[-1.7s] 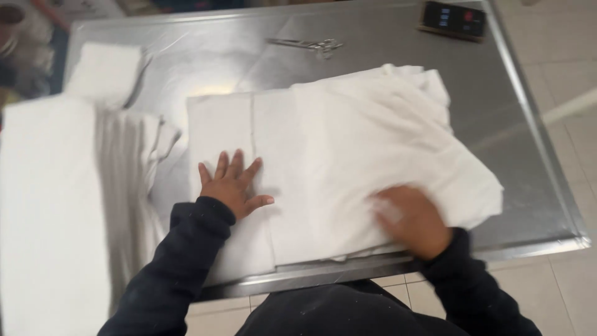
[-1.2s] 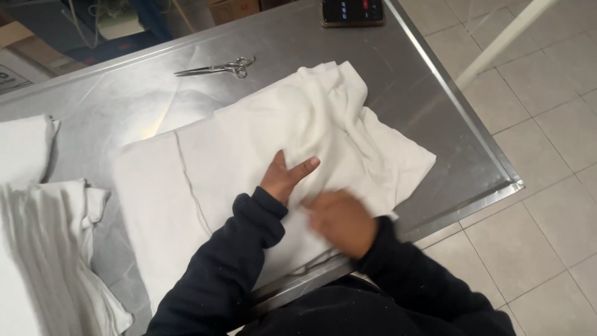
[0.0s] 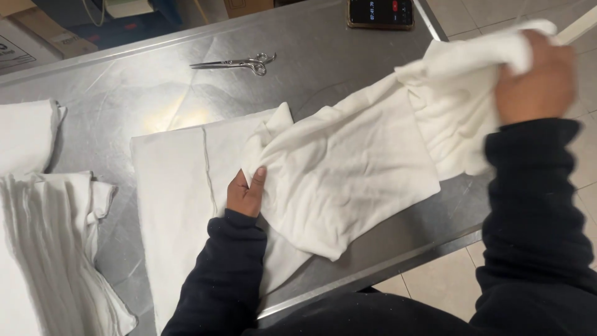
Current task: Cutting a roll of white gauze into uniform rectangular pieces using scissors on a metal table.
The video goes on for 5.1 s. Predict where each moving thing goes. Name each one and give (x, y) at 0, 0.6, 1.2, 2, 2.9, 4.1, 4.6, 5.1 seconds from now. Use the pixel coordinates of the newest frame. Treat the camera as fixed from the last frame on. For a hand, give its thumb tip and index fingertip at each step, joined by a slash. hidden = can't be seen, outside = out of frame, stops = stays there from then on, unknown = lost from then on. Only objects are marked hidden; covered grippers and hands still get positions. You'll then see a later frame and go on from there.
long white gauze cloth: (326, 173) (337, 174) (331, 175) (338, 177) (360, 165) (336, 169) (341, 166) (335, 167)
left hand: (262, 169)/(265, 162) (275, 173)/(273, 159) (283, 182)/(283, 160) (291, 180)/(278, 157) (344, 78)/(349, 61) (239, 115)/(234, 97) (244, 108)/(237, 88) (170, 144)/(138, 145)
right hand: (488, 78)/(506, 51) (416, 136)/(426, 109) (351, 167)/(353, 154) (410, 222)/(408, 213) (450, 195)/(479, 187) (314, 252)/(304, 241) (301, 270)/(282, 243) (332, 241)/(327, 206)

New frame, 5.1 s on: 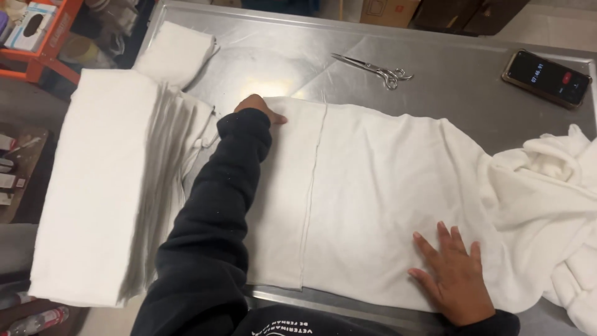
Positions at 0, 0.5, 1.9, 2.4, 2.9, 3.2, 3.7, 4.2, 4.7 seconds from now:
long white gauze cloth: (420, 201) (427, 200) (414, 205) (417, 202) (420, 195) (408, 208) stops
silver metal scissors: (374, 70) (374, 70) (374, 70) (374, 70) (374, 70) (374, 70) (374, 70) (380, 84) (370, 94)
left hand: (284, 121)/(257, 113) (268, 110)/(253, 97) (313, 119)/(298, 99) (320, 124)/(309, 114) (313, 91)/(299, 78) (321, 116)/(301, 84) (269, 125)/(257, 100) (266, 307)/(246, 264) (265, 310)/(243, 271)
right hand: (411, 272)/(418, 236) (402, 279)/(409, 237) (427, 128)/(436, 114) (456, 127)/(467, 127) (465, 115)/(483, 102) (396, 141)/(407, 112) (406, 105)/(405, 94) (399, 88)/(401, 80) (391, 106)/(393, 100)

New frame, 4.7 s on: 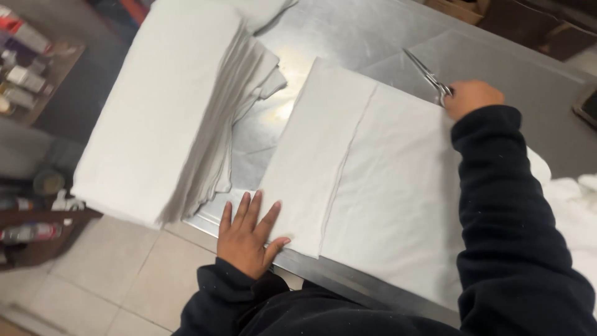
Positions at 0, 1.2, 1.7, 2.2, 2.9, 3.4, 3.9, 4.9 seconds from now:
long white gauze cloth: (424, 191) (424, 191) (424, 191) (443, 198) (438, 197) (439, 198) (441, 197) (444, 200)
silver metal scissors: (432, 79) (303, 323) (298, 309) (306, 327) (303, 302) (304, 298) (306, 289) (304, 279)
left hand: (289, 242)/(277, 203) (297, 245)/(299, 236) (284, 275)/(294, 263) (304, 234)/(323, 240) (305, 236)/(320, 249) (307, 240)/(320, 251) (306, 239)/(322, 242) (307, 244)/(325, 256)
right hand: (449, 95)/(451, 91) outside (305, 315)/(293, 321) outside (310, 306)/(302, 320) (310, 300)/(301, 316) (315, 291)/(303, 306) (323, 274)/(311, 292)

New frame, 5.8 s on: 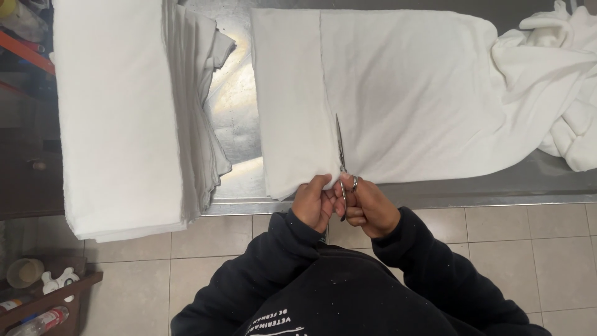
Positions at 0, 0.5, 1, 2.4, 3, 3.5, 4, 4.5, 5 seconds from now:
silver metal scissors: (343, 165) (342, 158) (342, 152) (335, 126) (337, 134) (331, 129) (330, 122) (329, 113) (329, 104)
left hand: (325, 175)/(338, 188) (325, 176)/(340, 185) (326, 177)/(341, 181) (325, 180)/(341, 179) (324, 180)/(340, 179) (321, 184)/(338, 183) (322, 186)/(340, 185) stops
right hand: (346, 173)/(339, 196) (347, 164)/(339, 187) (345, 158)/(340, 181) (337, 133)/(335, 156) (342, 140)/(337, 164) (330, 132)/(330, 154) (329, 125)/(329, 149) (328, 117)/(328, 139) (326, 108)/(327, 130)

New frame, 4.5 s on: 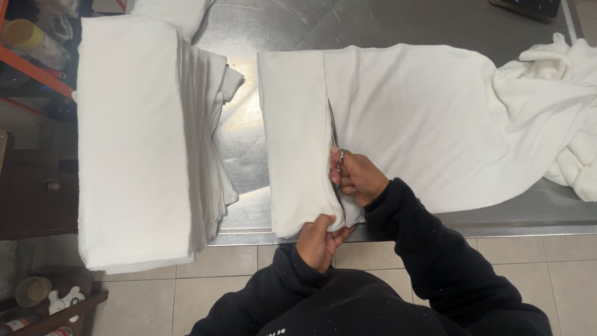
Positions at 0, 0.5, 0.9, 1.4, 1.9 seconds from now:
silver metal scissors: (335, 144) (334, 136) (335, 123) (333, 116) (334, 101)
right hand: (334, 148)/(334, 169) (332, 140)/(333, 160) (334, 129)/(334, 151) (331, 123)/(333, 143) (332, 106)/(333, 129)

